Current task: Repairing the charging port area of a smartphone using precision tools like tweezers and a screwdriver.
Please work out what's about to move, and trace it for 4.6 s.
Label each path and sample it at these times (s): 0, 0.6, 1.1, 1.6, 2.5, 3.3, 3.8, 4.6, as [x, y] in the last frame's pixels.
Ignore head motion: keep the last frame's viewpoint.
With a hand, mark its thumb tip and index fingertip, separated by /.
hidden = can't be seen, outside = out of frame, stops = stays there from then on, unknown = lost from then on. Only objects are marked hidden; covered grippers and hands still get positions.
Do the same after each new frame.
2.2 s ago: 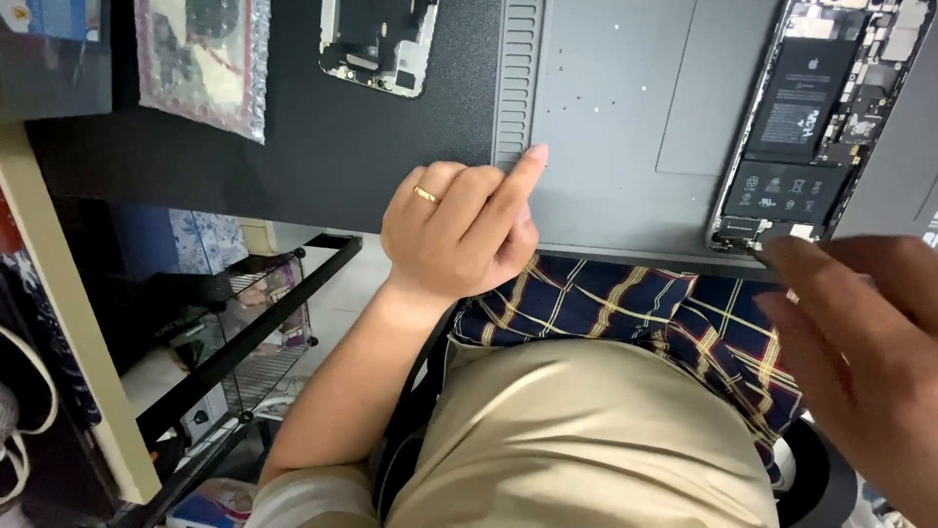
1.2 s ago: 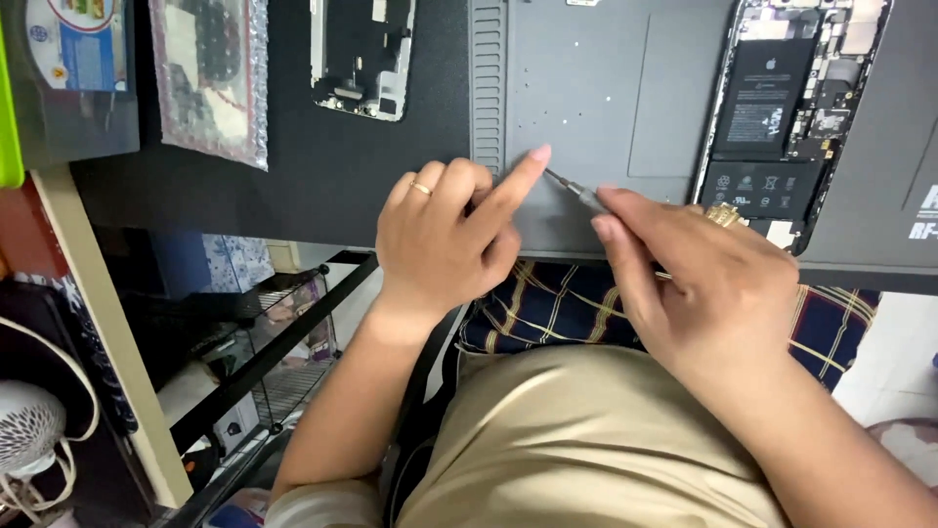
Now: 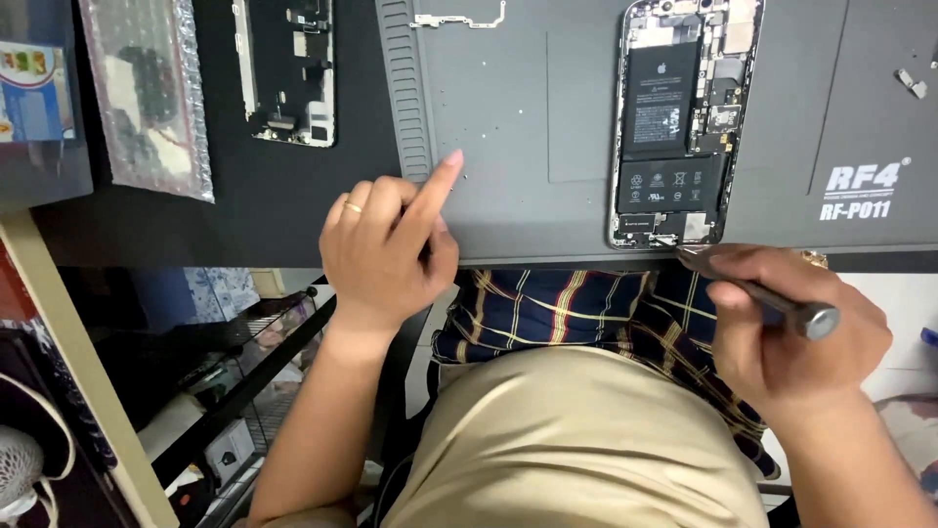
gray precision screwdriver: [755, 290] [735, 287] [740, 279] [686, 258] [682, 258] [663, 252] [541, 230] [525, 219]
left hand: [418, 214]/[453, 158] [417, 219]/[449, 158] [413, 218]/[447, 162] [408, 221]/[443, 162] [410, 223]/[443, 163] [402, 221]/[444, 163] [406, 214]/[464, 181] [412, 217]/[467, 180]
right hand: [727, 281]/[733, 262] [686, 281]/[705, 253] [701, 283]/[711, 225] [691, 284]/[706, 282] [696, 292]/[679, 251] [660, 282]/[649, 245] [538, 233]/[535, 218] [548, 234]/[526, 226]

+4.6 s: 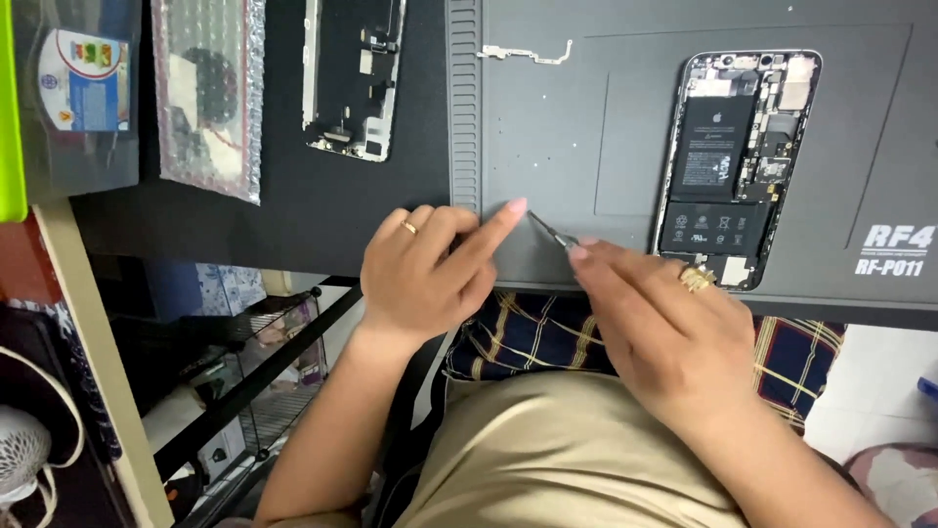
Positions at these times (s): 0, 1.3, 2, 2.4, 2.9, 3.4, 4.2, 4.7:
gray precision screwdriver: [579, 252] [767, 354] [918, 324] outside outside outside [892, 304] [897, 310]
left hand: [457, 237]/[519, 208] [458, 236]/[520, 213] [664, 290]/[679, 285] [681, 289]/[696, 286] [680, 297]/[688, 284] [667, 299]/[664, 279] [644, 287]/[660, 286] [632, 281]/[674, 285]
right hand: [600, 269]/[579, 259] [767, 359]/[769, 337] [874, 313]/[896, 306] [912, 316]/[937, 315] [937, 322]/outside [890, 312]/[911, 305] [851, 287]/[848, 292] [859, 293]/[858, 293]

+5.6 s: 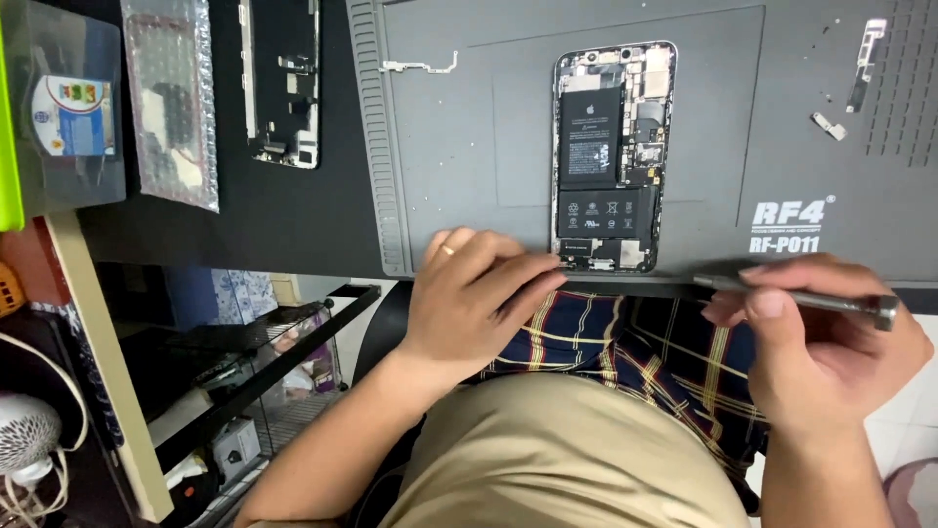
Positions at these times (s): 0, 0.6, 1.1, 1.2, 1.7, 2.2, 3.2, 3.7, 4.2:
gray precision screwdriver: [799, 296] [703, 282] [704, 282] [698, 285] [704, 289] [667, 306] [672, 273] [643, 329] [623, 338]
left hand: [561, 275]/[554, 262] [563, 374]/[563, 263] [572, 378]/[567, 259] [572, 378]/[566, 259] [563, 359]/[572, 259] [464, 279]/[476, 246] [533, 262]/[533, 251] [539, 255]/[550, 229] [541, 255]/[549, 233]
right hand: [759, 278]/[759, 286] [678, 281]/[679, 270] [677, 278]/[677, 265] [675, 281]/[675, 268] [678, 289]/[677, 273] [634, 299]/[648, 292] [646, 264]/[651, 261] [623, 323]/[632, 323] [596, 334]/[608, 325]

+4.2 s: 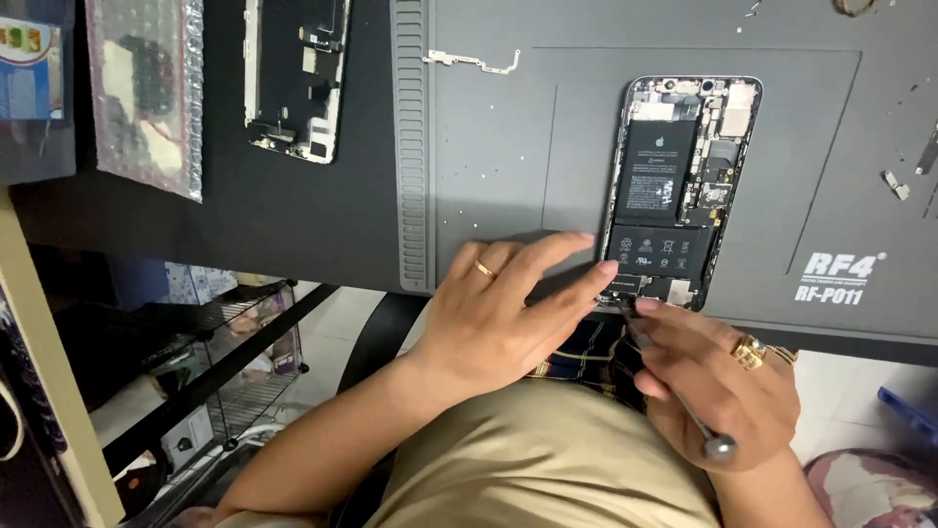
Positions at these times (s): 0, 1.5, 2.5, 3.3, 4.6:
gray precision screwdriver: [674, 381] [641, 322] [640, 363] [650, 363] [846, 454]
left hand: [588, 284]/[607, 265] [596, 290]/[606, 274] [602, 293]/[602, 284] [609, 307]/[600, 301] [475, 272]/[475, 267]
right hand: [648, 377]/[654, 364] [646, 324]/[637, 313] [667, 339]/[636, 322] [677, 332]/[662, 298] [806, 412]/[736, 343]

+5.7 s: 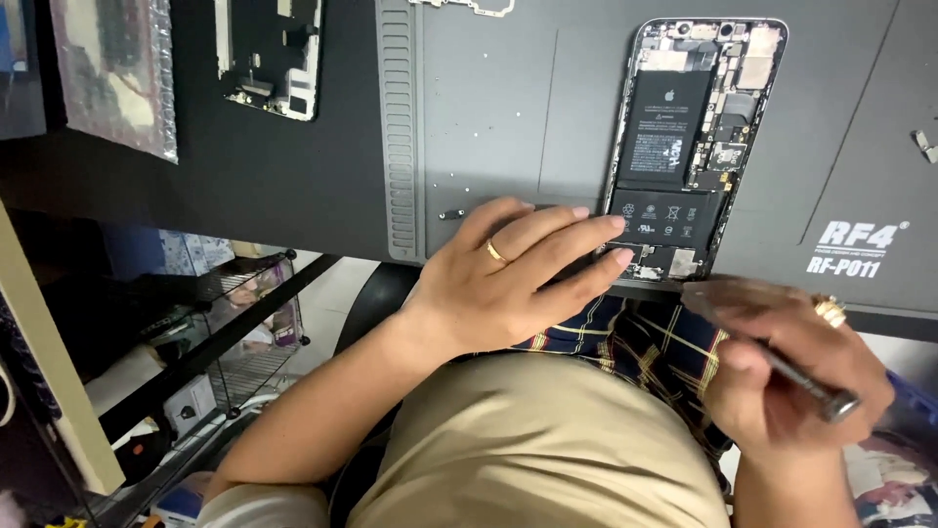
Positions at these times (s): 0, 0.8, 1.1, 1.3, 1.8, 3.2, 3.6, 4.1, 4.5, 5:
gray precision screwdriver: [777, 361] [816, 358] [811, 346] [813, 349] [786, 357] [737, 296] [732, 305] [819, 353] [919, 376] [824, 347]
left hand: [596, 258]/[620, 256] [606, 258]/[617, 263] [607, 258]/[616, 265] [607, 264]/[610, 274] [613, 283]/[601, 285] [608, 289]/[612, 244] [610, 285]/[610, 244] [633, 274]/[628, 215] [648, 288]/[639, 228] [637, 289]/[626, 255]
right hand: [738, 352]/[741, 327] [781, 340]/[782, 323] [783, 336]/[797, 311] [781, 336]/[790, 312] [725, 330]/[763, 314] [732, 337]/[750, 307] [712, 363]/[746, 309] [790, 370]/[812, 344] [868, 353]/[871, 337] [784, 325]/[805, 314]

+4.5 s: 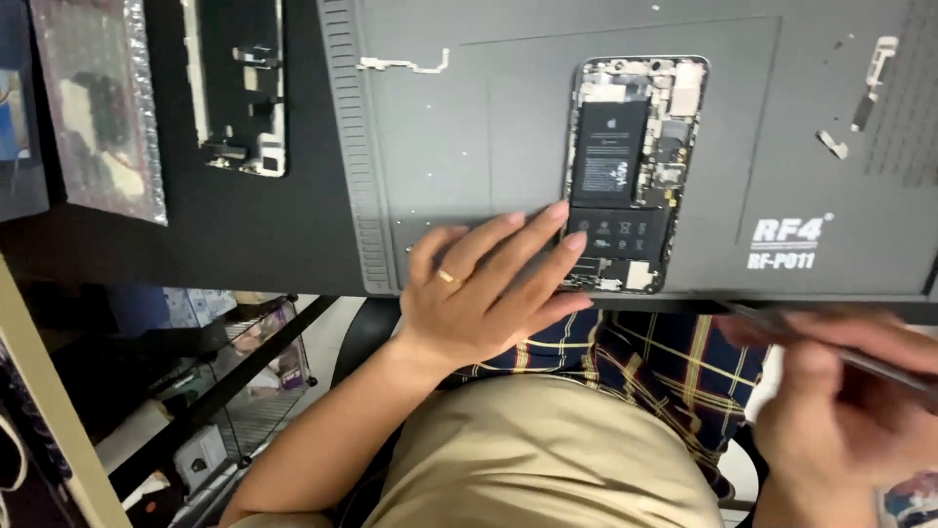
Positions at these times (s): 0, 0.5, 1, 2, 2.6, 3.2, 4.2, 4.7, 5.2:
gray precision screwdriver: [850, 355] [765, 336] [706, 313] [677, 298] [706, 304] [724, 333] [742, 346] [700, 348] [665, 367]
left hand: [598, 296]/[577, 243] [588, 298]/[571, 268] [575, 297]/[559, 257] [574, 294]/[561, 248] [579, 296]/[566, 250] [615, 322]/[619, 284] [577, 279]/[586, 261] [582, 282]/[580, 259] [583, 274]/[577, 256]
right hand: [801, 338]/[809, 323] [726, 319]/[747, 307] [689, 313]/[741, 342] [700, 354]/[674, 298] [735, 354]/[707, 317] [716, 338]/[713, 315] [695, 335]/[714, 320] [656, 331]/[666, 319] [642, 348]/[651, 332]

